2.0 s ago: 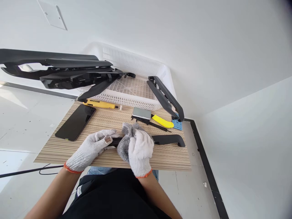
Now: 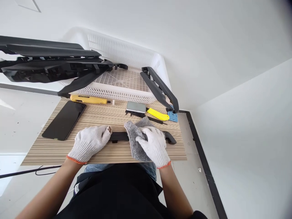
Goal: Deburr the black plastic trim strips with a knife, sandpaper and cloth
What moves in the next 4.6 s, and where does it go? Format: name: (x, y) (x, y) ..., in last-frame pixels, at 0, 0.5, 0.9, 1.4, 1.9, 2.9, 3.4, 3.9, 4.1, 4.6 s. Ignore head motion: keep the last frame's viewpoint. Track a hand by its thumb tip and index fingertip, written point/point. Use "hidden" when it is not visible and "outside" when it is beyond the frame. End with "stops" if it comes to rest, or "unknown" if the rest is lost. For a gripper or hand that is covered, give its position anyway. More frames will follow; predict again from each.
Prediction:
long black plastic trim strip: (127, 136) (123, 136) (128, 136) (123, 136) (131, 136) (123, 133) (128, 133) (124, 135) (121, 137) (138, 141)
grey cloth: (138, 137) (137, 136) (152, 133) (131, 132) (152, 134) (137, 138) (140, 140) (134, 143) (132, 138) (171, 140)
left hand: (108, 128)/(104, 138) (106, 128)/(102, 138) (106, 128)/(103, 138) (113, 131)/(107, 137) (114, 132)/(109, 139) (110, 130)/(105, 138) (110, 130)/(105, 139) (110, 131)/(105, 141) (112, 132)/(106, 138) (120, 142)/(106, 144)
right hand: (139, 137)/(140, 131) (142, 136)/(137, 131) (155, 134)/(151, 128) (131, 134)/(132, 131) (153, 138)/(156, 130) (140, 142)/(141, 133) (142, 139)/(143, 135) (143, 141)/(141, 140) (136, 143)/(138, 134) (178, 138)/(177, 136)

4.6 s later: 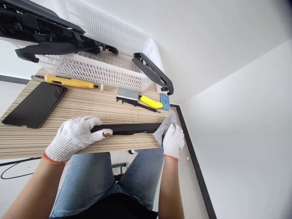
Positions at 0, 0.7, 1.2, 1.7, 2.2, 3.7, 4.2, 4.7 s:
long black plastic trim strip: (130, 129) (127, 128) (151, 124) (128, 126) (130, 128) (132, 132) (132, 133) (129, 130)
grey cloth: (164, 128) (156, 125) (115, 125) (168, 127) (161, 127) hidden (168, 138) (157, 133)
left hand: (110, 130)/(93, 133) (110, 131)/(92, 132) (109, 129)/(97, 130) (110, 131)/(95, 133) (105, 125)/(95, 136) (107, 129)/(98, 137) (106, 129)/(98, 137) (106, 128)/(100, 135)
right hand: (170, 125)/(169, 124) (161, 122)/(161, 118) (121, 124)/(123, 116) (172, 126)/(171, 123) (164, 127)/(170, 117) unknown

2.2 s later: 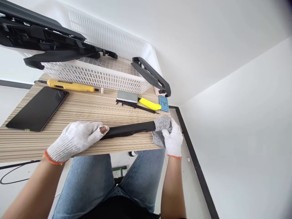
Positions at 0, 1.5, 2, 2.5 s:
grey cloth: (161, 129) hidden (167, 139) (157, 134)

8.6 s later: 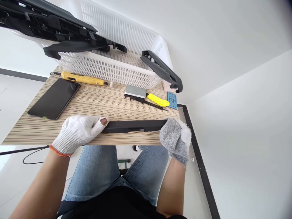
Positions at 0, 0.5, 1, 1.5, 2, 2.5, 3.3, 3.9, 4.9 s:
long black plastic trim strip: (131, 126) (128, 125) (126, 122) (127, 123) (126, 122) stops
left hand: (105, 120)/(92, 132) (99, 116)/(83, 130) (98, 116)/(84, 130) (98, 116)/(84, 129) (96, 117)/(83, 130) stops

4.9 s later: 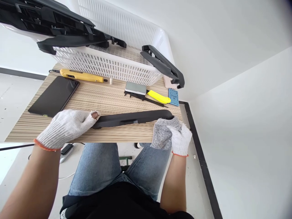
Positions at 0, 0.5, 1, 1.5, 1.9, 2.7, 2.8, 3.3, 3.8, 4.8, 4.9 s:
long black plastic trim strip: (127, 118) (127, 119) (127, 125) (124, 120) (114, 123) (127, 121) (125, 121) (117, 123) stops
grey cloth: (163, 132) (164, 133) (155, 129) (142, 125) (131, 126) (157, 124) (147, 125) (136, 131) stops
left hand: (95, 115)/(82, 127) (97, 115)/(82, 127) (100, 118)/(85, 127) (98, 116)/(85, 125) (100, 118)/(88, 126) (97, 116)/(90, 126) (98, 117)/(91, 126) (103, 117)/(95, 127) stops
right hand: (168, 125)/(171, 118) (167, 128)/(169, 120) (162, 113)/(162, 126) (147, 109)/(146, 116) (131, 112)/(134, 117) (163, 114)/(164, 111) (152, 114)/(156, 109) (131, 124)/(135, 111) (131, 123)/(139, 113) (136, 124)/(135, 116) (134, 123)/(135, 116)

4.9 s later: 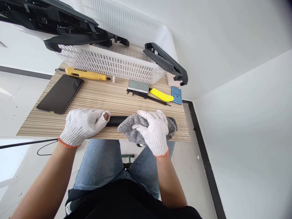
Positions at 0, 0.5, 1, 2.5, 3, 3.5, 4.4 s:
long black plastic trim strip: (120, 120) (128, 121) (127, 122) (128, 124) (142, 118) (161, 109) hidden
grey cloth: (136, 129) (146, 135) (146, 134) (166, 128) hidden hidden (139, 121)
left hand: (106, 114)/(97, 124) (106, 114)/(99, 124) (107, 114)/(98, 124) (100, 115)/(90, 129) unknown
right hand: (136, 121)/(137, 113) (144, 122)/(135, 113) (145, 123)/(138, 113) (177, 118)/(171, 122) unknown

